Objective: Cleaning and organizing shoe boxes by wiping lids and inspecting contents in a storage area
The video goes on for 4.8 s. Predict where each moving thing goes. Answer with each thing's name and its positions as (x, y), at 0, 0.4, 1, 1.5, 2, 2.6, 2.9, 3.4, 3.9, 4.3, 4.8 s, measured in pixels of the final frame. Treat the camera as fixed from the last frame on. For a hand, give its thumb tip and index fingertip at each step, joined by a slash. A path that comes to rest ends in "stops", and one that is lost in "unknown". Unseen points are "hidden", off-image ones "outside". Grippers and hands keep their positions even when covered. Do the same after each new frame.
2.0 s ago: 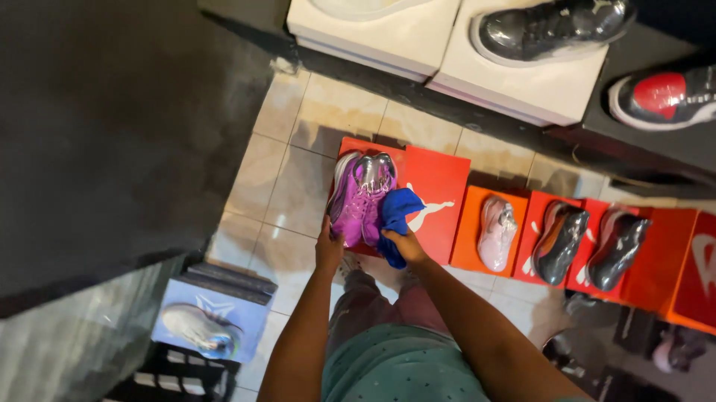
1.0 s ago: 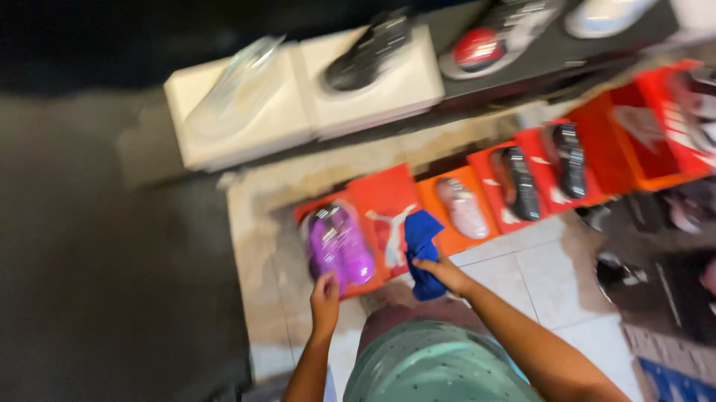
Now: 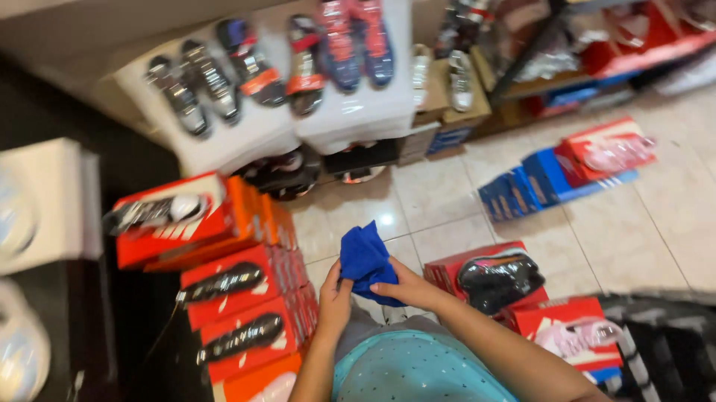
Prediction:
blue cleaning cloth: (366, 261) (377, 202) (455, 185) (544, 198) (593, 186) outside outside (710, 207) (680, 234) outside outside
small pink sneaker: (615, 153) (615, 153) (615, 153) (615, 153) (616, 140) outside outside outside outside outside outside
left hand: (350, 280)/(347, 257) (352, 210)/(361, 193) (435, 170)/(453, 167) (529, 161)/(539, 161) (607, 157)/(605, 139) (700, 176)/outside outside outside outside outside outside
right hand: (377, 289)/(370, 265) (374, 221)/(378, 209) (449, 198)/(453, 189) (542, 198)/(547, 204) (582, 180)/(590, 193) outside (712, 191)/outside (688, 222)/outside (690, 220)/outside outside outside

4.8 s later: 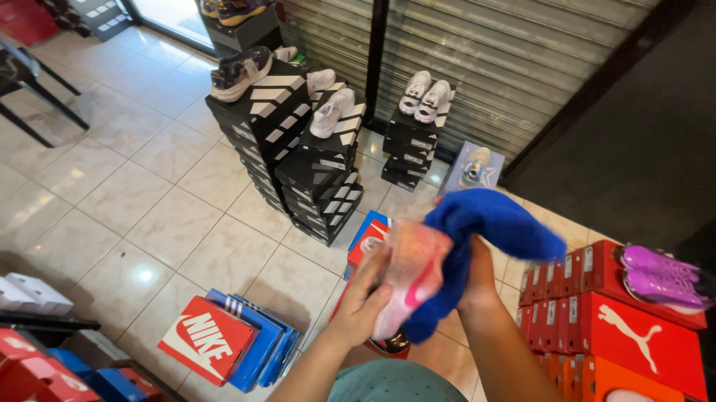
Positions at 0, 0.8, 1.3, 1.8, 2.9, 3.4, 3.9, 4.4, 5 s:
blue cleaning cloth: (475, 231) (408, 241) (440, 238) (401, 228) (408, 326) (399, 378) outside outside outside
small pink sneaker: (409, 274) (411, 297) (393, 267) (391, 289) (382, 262) outside outside outside outside
left hand: (393, 292)/(395, 254) (403, 295)/(404, 273) (365, 272)/(365, 241) (380, 292)/(375, 254) (354, 285)/(370, 267) (405, 387)/(391, 365) outside outside outside
right hand: (455, 241)/(449, 214) (432, 263)/(439, 225) (425, 297)/(417, 284) (423, 265)/(435, 224) (387, 343)/(409, 287) (431, 386)/(417, 364) outside outside outside

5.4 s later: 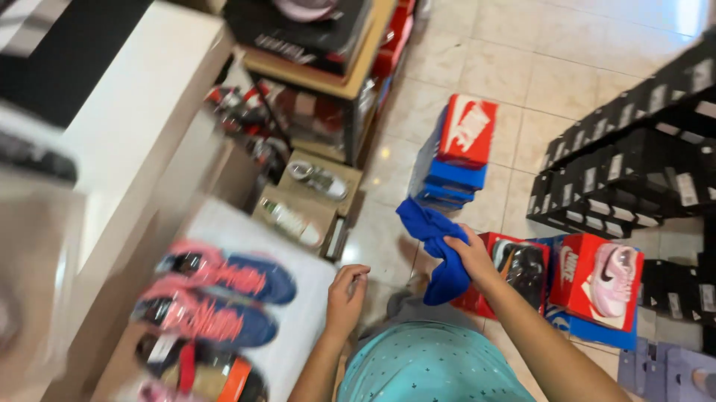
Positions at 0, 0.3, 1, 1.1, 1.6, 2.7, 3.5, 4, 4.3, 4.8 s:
blue cleaning cloth: (441, 248) (505, 184) (460, 124) (456, 136) (498, 119) (650, 281) outside outside outside outside
red Nike shoe box: (469, 130) (469, 130) (453, 120) (453, 126) (491, 104) (580, 274) (650, 196) outside outside (675, 194)
left hand: (364, 279)/(367, 272) (422, 188)/(426, 185) (445, 129)/(426, 127) (443, 130)/(431, 132) (489, 97)/(478, 92) (587, 262)/(653, 243) (655, 184)/(712, 170) (694, 152)/outside (711, 168)/outside (684, 163)/outside
right hand: (449, 241)/(444, 230) (501, 183)/(510, 174) (456, 138)/(482, 128) (453, 146)/(482, 146) (496, 127)/(515, 138) (685, 279)/outside outside (690, 171)/outside (706, 170)/outside (709, 150)/outside

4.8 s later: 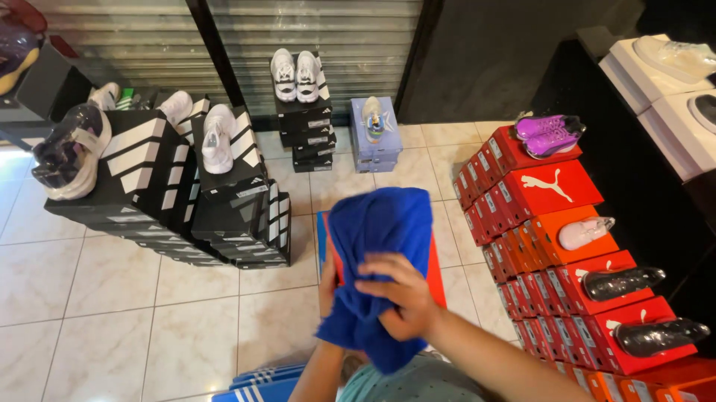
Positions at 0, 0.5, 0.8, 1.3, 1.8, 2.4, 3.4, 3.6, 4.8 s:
blue cleaning cloth: (378, 262) (526, 207) (367, 269) (398, 233) (393, 249) (442, 334) (518, 219) (511, 216) (476, 234)
red Nike shoe box: (386, 274) (368, 268) (385, 273) (383, 290) (360, 238) (374, 243) (481, 237) (485, 238) (410, 229)
left hand: (357, 278)/(335, 244) (341, 272)/(321, 239) (358, 266)/(340, 237) (367, 287)/(347, 259) (342, 278)/(335, 257) (348, 262)/(340, 233) (472, 247)/(435, 230) (464, 250)/(445, 239) (389, 255)/(392, 236)
right hand: (386, 303)/(362, 280) (574, 215)/(571, 183) (391, 257)/(379, 223) (376, 259)/(370, 237) (380, 315)/(369, 294) (474, 342)/(447, 318) (528, 215)/(521, 196) (523, 209)/(514, 189) (474, 266)/(473, 255)

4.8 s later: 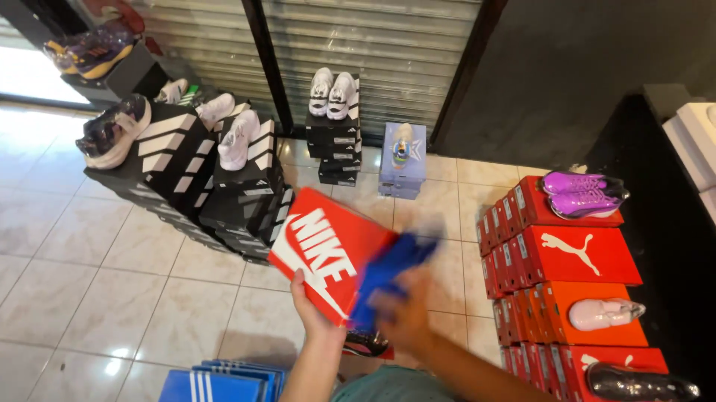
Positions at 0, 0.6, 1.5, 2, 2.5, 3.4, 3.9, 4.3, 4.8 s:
blue cleaning cloth: (389, 274) (395, 300) (378, 299) (433, 332) (445, 292) outside (444, 301) (384, 331) outside
red Nike shoe box: (332, 255) (323, 249) (380, 238) (399, 271) (373, 385) outside (417, 380) outside outside
left hand: (297, 275)/(317, 257) (301, 287)/(284, 263) (343, 294)/(354, 282) (373, 330)/(372, 320) outside outside outside outside outside
right hand: (382, 307)/(376, 294) (389, 285)/(382, 269) (388, 323)/(378, 316) (446, 346)/(438, 325) (456, 324)/(449, 295) outside (427, 310)/(400, 311) (399, 368)/(384, 375) outside

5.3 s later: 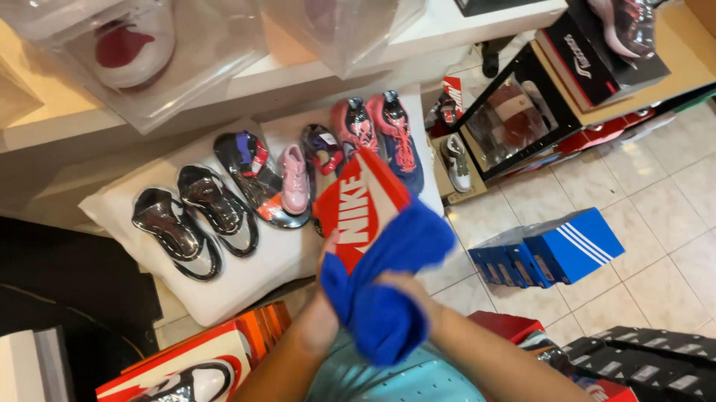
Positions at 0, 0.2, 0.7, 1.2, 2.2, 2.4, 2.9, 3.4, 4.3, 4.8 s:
blue cleaning cloth: (388, 279) (414, 245) (368, 238) (321, 223) (398, 219) (471, 223) (555, 225) (626, 211) (584, 271) (593, 233)
red Nike shoe box: (361, 210) (354, 195) (262, 163) (260, 164) (265, 158) (265, 158) hidden hidden hidden hidden
blue Adidas shoe box: (580, 243) (580, 243) (580, 243) (580, 243) (580, 243) (580, 243) (580, 243) (580, 243) (585, 229) (560, 232)
left hand: (337, 222)/(354, 231) (322, 207)/(342, 211) (244, 180)/(230, 169) (244, 179)/(221, 168) (364, 236)/(375, 224) (430, 252)/(434, 243) (541, 202)/(546, 201) (616, 202)/(635, 206) (607, 212)/(615, 209) (597, 210)/(598, 210)
right hand: (382, 304)/(381, 287) (375, 310)/(371, 289) (363, 252)/(372, 226) (311, 243)/(313, 232) (397, 228)/(397, 202) (481, 229)/(495, 201) (566, 270)/(575, 237) (599, 221)/(639, 232) (585, 261)/(584, 283) (584, 213)/(590, 217)

